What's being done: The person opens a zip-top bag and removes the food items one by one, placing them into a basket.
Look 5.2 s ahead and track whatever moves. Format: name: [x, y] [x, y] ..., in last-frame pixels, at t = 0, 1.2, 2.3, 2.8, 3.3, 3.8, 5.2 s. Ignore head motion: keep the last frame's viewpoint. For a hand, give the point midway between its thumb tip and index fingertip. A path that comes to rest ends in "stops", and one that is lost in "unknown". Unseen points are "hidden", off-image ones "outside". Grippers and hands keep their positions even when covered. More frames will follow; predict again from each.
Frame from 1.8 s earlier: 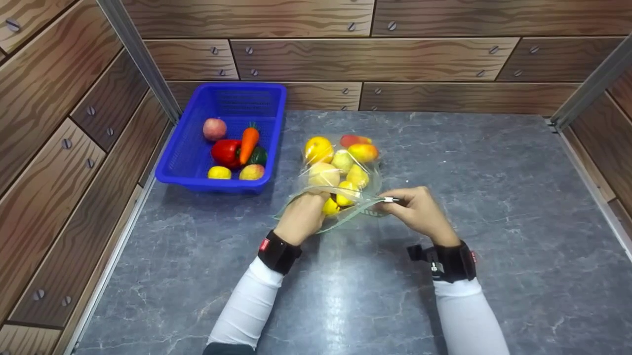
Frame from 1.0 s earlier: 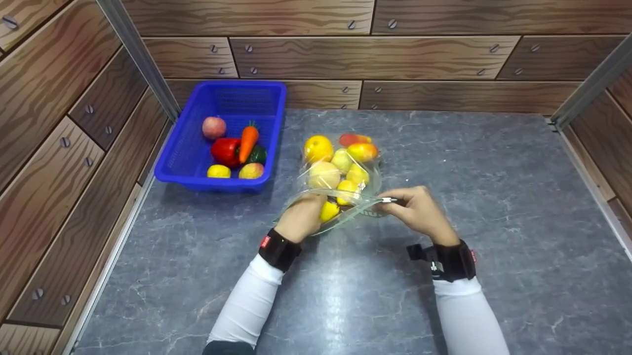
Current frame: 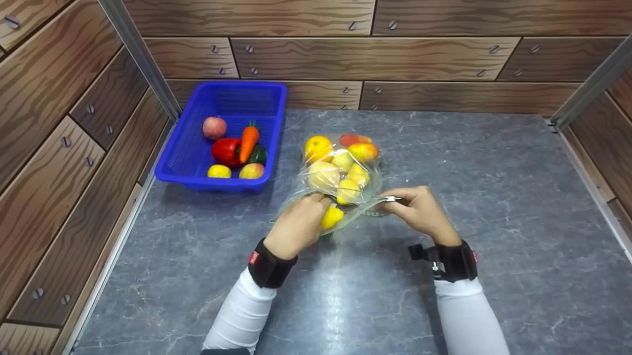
yellow lemon: [331, 217] [309, 183] [214, 152] [213, 159] [216, 171] stops
left hand: [331, 217] [318, 190] [225, 159] [223, 163] [232, 165] [279, 165] [345, 213]

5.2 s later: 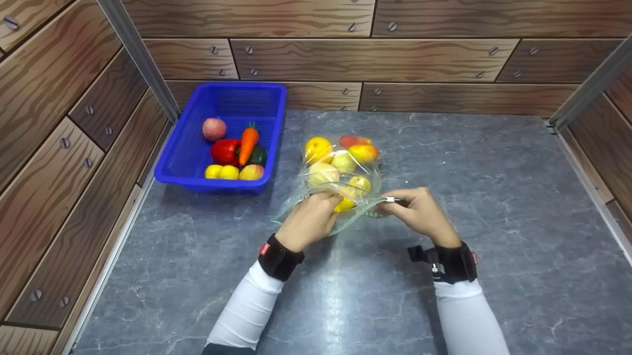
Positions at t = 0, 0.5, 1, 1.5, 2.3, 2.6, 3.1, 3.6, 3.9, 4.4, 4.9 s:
yellow lemon: [345, 200] [345, 200] [344, 204] [344, 207] [340, 210] [338, 212] [333, 216] [330, 218] [326, 213] [292, 180] [233, 152]
left hand: [345, 214] [349, 208] [355, 213] [346, 213] [350, 217] [346, 218] [342, 217] [341, 221] [342, 218] [306, 186] [246, 156]

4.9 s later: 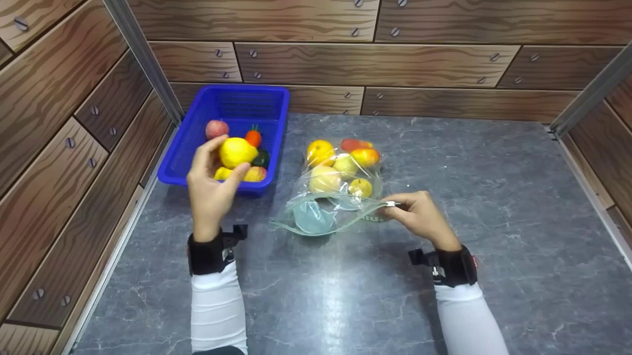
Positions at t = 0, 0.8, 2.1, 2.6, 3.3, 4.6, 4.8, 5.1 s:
yellow lemon: [237, 153] [209, 162] [201, 168] stops
left hand: [250, 157] [225, 163] [275, 166] [335, 208] [345, 224] [340, 190] stops

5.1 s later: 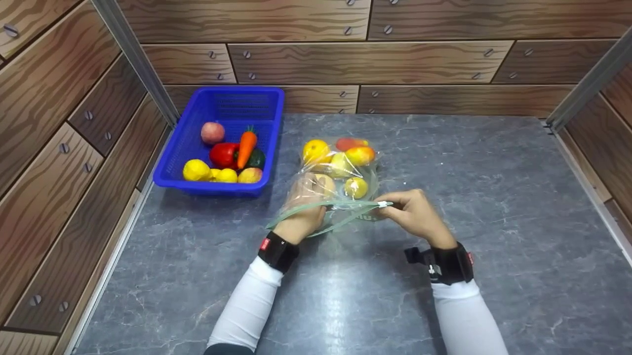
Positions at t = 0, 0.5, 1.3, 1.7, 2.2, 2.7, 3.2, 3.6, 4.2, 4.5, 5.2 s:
large yellow-pink peach: [321, 186] [321, 200] [321, 211] [323, 213] [324, 216] [324, 218] [326, 218] [328, 218] [299, 185] [269, 166] [221, 162]
left hand: [336, 192] [337, 201] [340, 209] [337, 211] [336, 219] [336, 222] [337, 222] [341, 222] [314, 191] [286, 172] [239, 165]

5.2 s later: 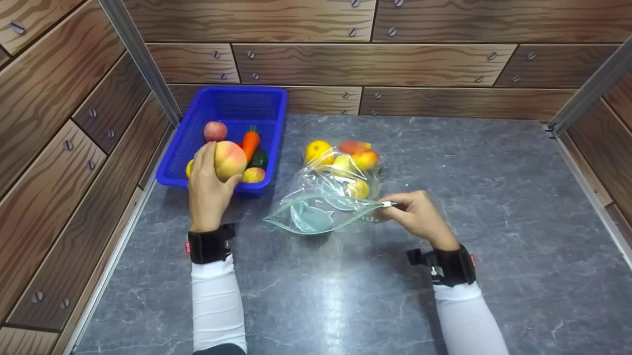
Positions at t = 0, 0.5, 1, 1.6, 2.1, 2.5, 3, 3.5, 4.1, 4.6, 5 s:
large yellow-pink peach: [227, 161] [221, 159] [208, 152] stops
left hand: [242, 164] [233, 163] [245, 166] [309, 188] [346, 220] [342, 222] [342, 216] [362, 195] [367, 190] [367, 199] [364, 196]

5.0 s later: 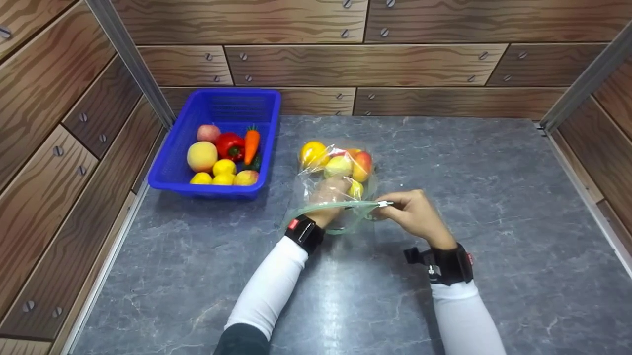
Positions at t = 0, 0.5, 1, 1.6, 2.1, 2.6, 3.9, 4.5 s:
small yellow pear: [354, 189] hidden hidden [330, 209] [326, 214] [322, 214] [230, 154] [232, 163]

